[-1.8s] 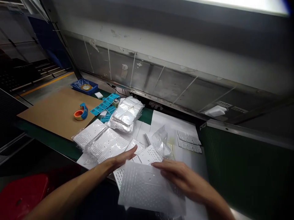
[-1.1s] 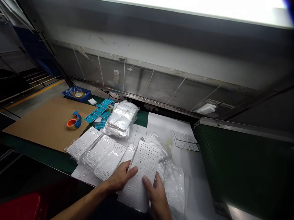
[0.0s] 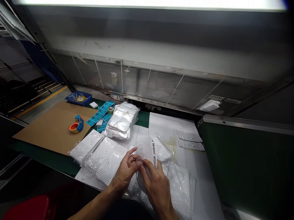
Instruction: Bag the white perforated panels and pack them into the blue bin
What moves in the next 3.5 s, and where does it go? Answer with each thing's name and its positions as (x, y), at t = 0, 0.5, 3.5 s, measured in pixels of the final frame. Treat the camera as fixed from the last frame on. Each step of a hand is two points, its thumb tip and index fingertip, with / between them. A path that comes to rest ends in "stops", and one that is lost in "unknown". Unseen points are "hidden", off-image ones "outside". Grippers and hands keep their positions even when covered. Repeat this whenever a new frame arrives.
white perforated panel: (147, 160) (152, 159) (167, 177)
clear plastic bag: (136, 174) (139, 169) (135, 167)
left hand: (140, 160)/(138, 149) (138, 156)/(141, 154) (139, 161)/(137, 162)
right hand: (144, 167)/(142, 161) (148, 166)/(148, 159) (159, 183)/(161, 176)

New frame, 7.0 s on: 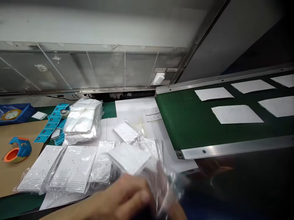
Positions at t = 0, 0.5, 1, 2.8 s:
white perforated panel: (133, 161) (157, 156) (153, 158) hidden
clear plastic bag: (154, 177) (158, 170) (154, 167) hidden
white perforated panel: (237, 114) (237, 114) (237, 114) (236, 120)
left hand: (149, 189)/(156, 211) (128, 133)/(124, 133) unknown
right hand: (161, 163)/(145, 166) (165, 161)/(168, 153) (160, 158)/(164, 152) (231, 105)/(234, 109)

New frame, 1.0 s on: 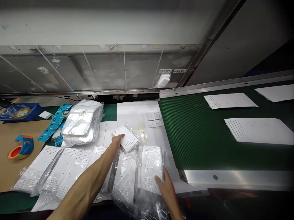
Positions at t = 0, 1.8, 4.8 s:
white perforated panel: (152, 169) hidden (84, 169)
clear plastic bag: (152, 180) hidden (109, 161)
white perforated panel: (260, 130) (263, 139) hidden
right hand: (157, 174)/(163, 166) (257, 118)/(262, 123) unknown

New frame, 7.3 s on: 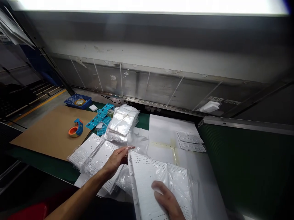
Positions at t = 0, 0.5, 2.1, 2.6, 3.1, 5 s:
white perforated panel: (149, 186) (131, 196) hidden (197, 213) (201, 200) hidden
clear plastic bag: (137, 147) (141, 147) hidden (197, 214) (203, 212) hidden
left hand: (131, 149)/(136, 147) (126, 166)/(132, 162) unknown
right hand: (154, 189)/(150, 186) (159, 181)/(159, 172) unknown

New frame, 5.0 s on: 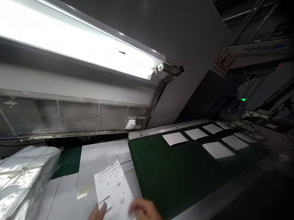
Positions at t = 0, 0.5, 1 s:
white perforated panel: hidden (68, 219) outside
white perforated panel: (175, 138) (156, 172) outside

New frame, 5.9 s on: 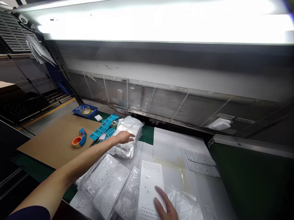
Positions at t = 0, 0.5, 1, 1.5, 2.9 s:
white perforated panel: (151, 191) (141, 156) (139, 154) (134, 162) (161, 180)
clear plastic bag: hidden (126, 140) (126, 136) (126, 135) (123, 192)
left hand: (134, 140)/(135, 136) (130, 143)/(129, 142) (128, 136)/(127, 137) (127, 135)/(126, 137) (105, 171)/(109, 164)
right hand: (158, 195)/(156, 188) (146, 158)/(144, 152) (144, 154)/(144, 150) (138, 162)/(139, 157) (164, 181)/(166, 172)

